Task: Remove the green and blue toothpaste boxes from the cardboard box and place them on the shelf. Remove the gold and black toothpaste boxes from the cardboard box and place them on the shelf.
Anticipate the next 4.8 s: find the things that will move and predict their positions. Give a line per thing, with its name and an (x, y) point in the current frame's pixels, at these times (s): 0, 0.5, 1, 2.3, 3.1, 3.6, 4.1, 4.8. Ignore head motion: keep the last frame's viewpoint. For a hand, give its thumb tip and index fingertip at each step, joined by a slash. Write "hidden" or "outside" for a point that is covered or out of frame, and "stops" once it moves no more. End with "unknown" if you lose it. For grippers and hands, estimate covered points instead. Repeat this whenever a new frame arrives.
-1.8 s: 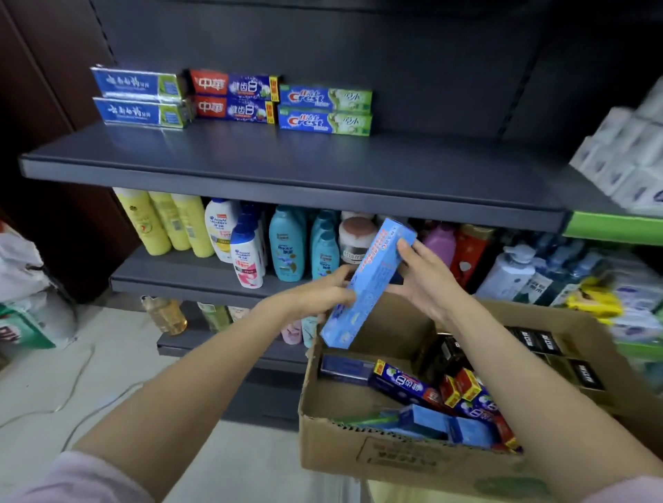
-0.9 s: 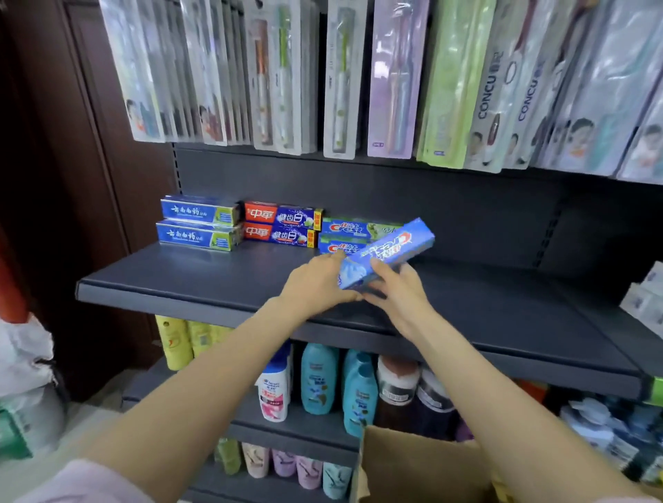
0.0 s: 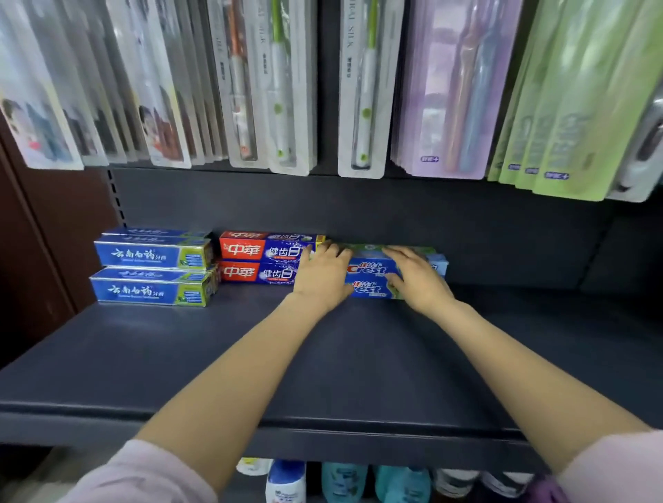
gold toothpaste box: hidden hidden outside outside (549, 409) (461, 307) (520, 295) (505, 277)
black toothpaste box: hidden hidden outside outside (641, 316) (508, 277) (498, 270) (485, 261)
left hand: (352, 279)/(348, 246) (442, 349)/(435, 339) outside outside (503, 293)/(510, 330) (409, 240)/(409, 261) (487, 261)/(454, 271) (506, 263)/(501, 249)
right hand: (389, 273)/(383, 245) (494, 352)/(470, 342) outside outside (551, 318)/(529, 271) (470, 271)/(454, 249) (519, 279)/(505, 258) (533, 278)/(528, 247)

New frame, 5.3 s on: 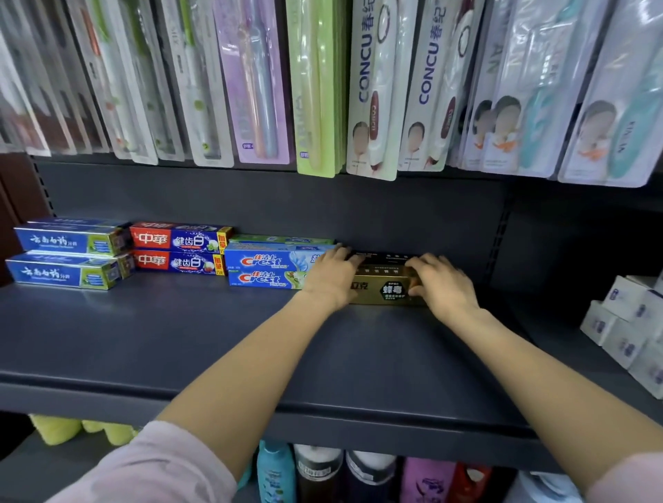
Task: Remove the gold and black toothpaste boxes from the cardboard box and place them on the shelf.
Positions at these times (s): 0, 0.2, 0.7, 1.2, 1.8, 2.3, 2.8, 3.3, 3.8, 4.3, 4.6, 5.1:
gold toothpaste box: (385, 288) (381, 287) (381, 287) (381, 283) (410, 287) stops
gold toothpaste box: hidden hidden hidden hidden outside outside outside outside outside outside (430, 344) (406, 299)
left hand: (353, 287)/(363, 248) (346, 289)/(357, 255) (346, 292)/(349, 253) (344, 277)/(351, 250) (464, 396)/(455, 396) outside outside outside outside (480, 429)/(437, 418) (429, 301)/(400, 260) (416, 303)/(406, 274)
right hand: (413, 287)/(408, 262) (419, 286)/(411, 262) (422, 283)/(412, 263) (411, 285)/(407, 257) (497, 403)/(482, 397) outside outside outside outside outside/(497, 449) (444, 351)/(440, 320) (429, 315)/(431, 259)

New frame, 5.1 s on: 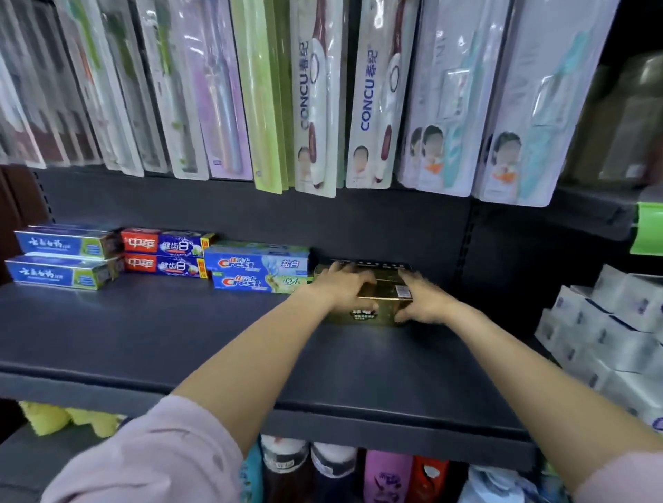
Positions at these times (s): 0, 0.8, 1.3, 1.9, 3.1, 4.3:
gold toothpaste box: (385, 276) (385, 276) (385, 276) (391, 277) (371, 270) (371, 270)
black toothpaste box: (368, 265) (365, 273) (358, 274) (397, 237) (368, 307) (364, 301)
gold toothpaste box: (368, 304) (370, 322) (369, 321) (377, 301) (373, 280) (373, 280)
left hand: (378, 307)/(373, 280) (366, 335)/(357, 286) (365, 333)/(357, 286) (382, 307)/(371, 270) (340, 306)/(355, 272) outside
right hand: (391, 319)/(398, 266) (386, 279)/(393, 295) (375, 285)/(383, 260) (409, 230)/(426, 223) (401, 318)/(395, 275) outside

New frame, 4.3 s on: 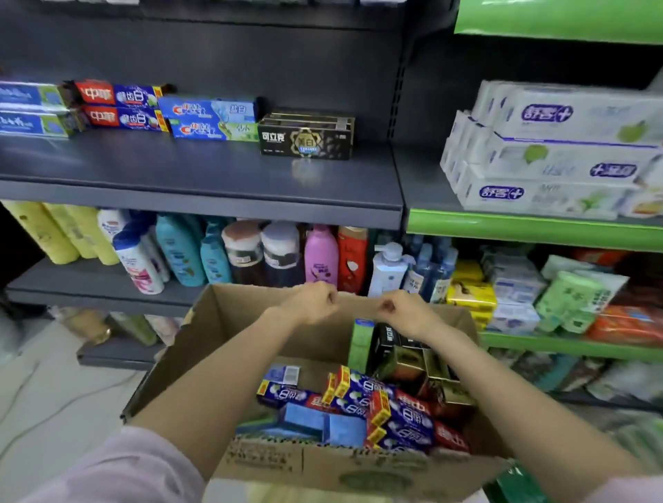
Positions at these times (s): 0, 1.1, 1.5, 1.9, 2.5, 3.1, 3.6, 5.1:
gold toothpaste box: (399, 365) (412, 354) (413, 350) (369, 289) (301, 122) (304, 148) (295, 150) (295, 150)
black toothpaste box: (385, 338) (385, 334) (385, 333) (326, 281) (167, 125) (217, 120) (263, 110) (298, 87)
left hand: (336, 304)/(335, 305) (374, 340)/(394, 319) (390, 336)/(386, 294) (351, 231)/(346, 206) (264, 121)/(259, 73) (287, 134)/(294, 68) (276, 118)/(266, 102) (286, 104)/(291, 89)
right hand: (381, 311)/(375, 314) (407, 340)/(417, 313) (408, 322)/(422, 306) (366, 224)/(378, 217) (314, 100)/(334, 90) (273, 114)/(282, 100) (308, 81)/(300, 79) (324, 105)/(322, 92)

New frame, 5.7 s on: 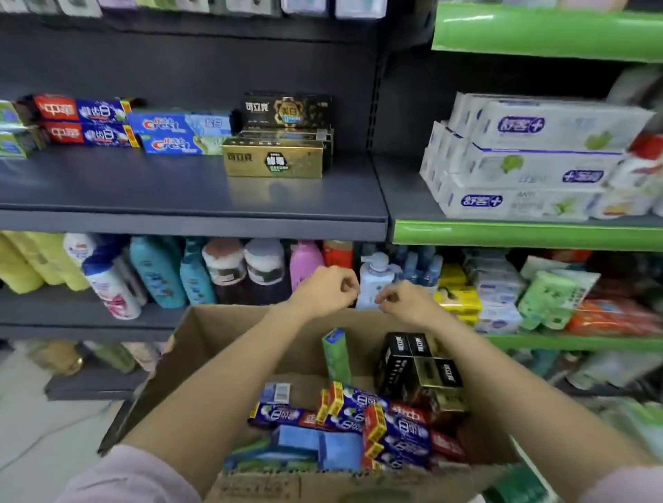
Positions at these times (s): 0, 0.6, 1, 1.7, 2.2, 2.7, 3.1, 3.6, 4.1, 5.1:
black toothpaste box: (417, 351) (415, 363) (406, 366) (373, 325) (330, 250) (268, 128) (267, 95) (281, 101) stops
black toothpaste box: (394, 361) (384, 363) (377, 373) (337, 339) (291, 271) (221, 170) (214, 138) (238, 131) (276, 114) (281, 123)
left hand: (350, 291)/(358, 296) (377, 364)/(387, 339) (366, 365)/(365, 333) (343, 285)/(327, 274) (264, 184)/(295, 199) (154, 88)/(173, 115) (148, 67)/(173, 92) (166, 71)/(221, 92) (225, 100)/(218, 76) (258, 223)/(257, 230)
right hand: (383, 302)/(374, 303) (414, 355)/(416, 342) (401, 352)/(416, 334) (371, 270)/(377, 263) (302, 158)/(301, 181) (232, 114)/(248, 83) (257, 95)/(245, 65) (212, 93)/(215, 126) (271, 95)/(261, 78) (286, 219)/(275, 225)

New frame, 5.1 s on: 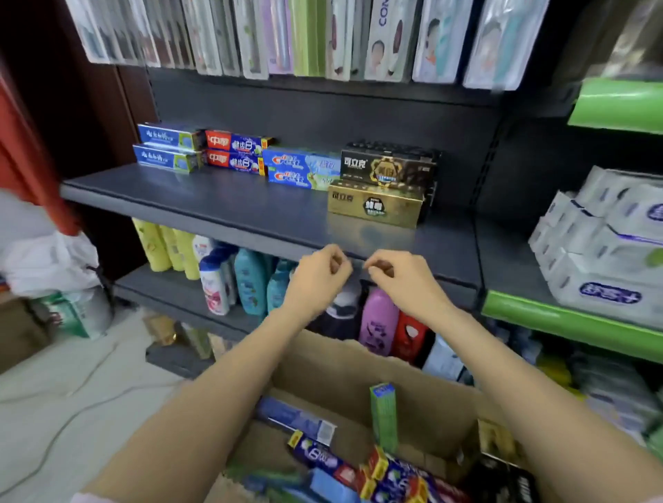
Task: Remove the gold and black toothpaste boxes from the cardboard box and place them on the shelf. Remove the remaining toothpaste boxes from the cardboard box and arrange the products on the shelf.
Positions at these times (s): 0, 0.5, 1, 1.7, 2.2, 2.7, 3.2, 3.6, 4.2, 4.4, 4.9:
green Crest toothpaste box: (384, 417) (384, 417) (375, 428) (317, 399) (317, 381) (267, 330) (104, 220) (116, 178) (166, 149) (164, 140) (176, 136)
dark blue Yunnan Baiyao toothpaste box: (295, 419) (295, 419) (295, 419) (290, 426) (274, 397) (183, 311) (18, 197) (32, 157) (76, 135) (77, 129) (79, 121)
left hand: (345, 264)/(343, 270) (357, 416)/(356, 392) (353, 423)/(360, 406) (285, 422)/(283, 413) (296, 418)/(287, 400) (227, 296)/(219, 300) (73, 191)/(77, 195) (77, 154)/(84, 161) (106, 129)/(113, 139) (110, 125)/(119, 139) (117, 124)/(126, 135)
right hand: (372, 266)/(361, 269) (396, 416)/(380, 380) (377, 425)/(385, 400) (309, 386)/(311, 363) (306, 350)/(308, 316) (226, 261)/(217, 236) (68, 254)/(68, 212) (82, 163)/(77, 164) (143, 141)/(149, 142) (145, 134)/(149, 116) (144, 113)/(163, 125)

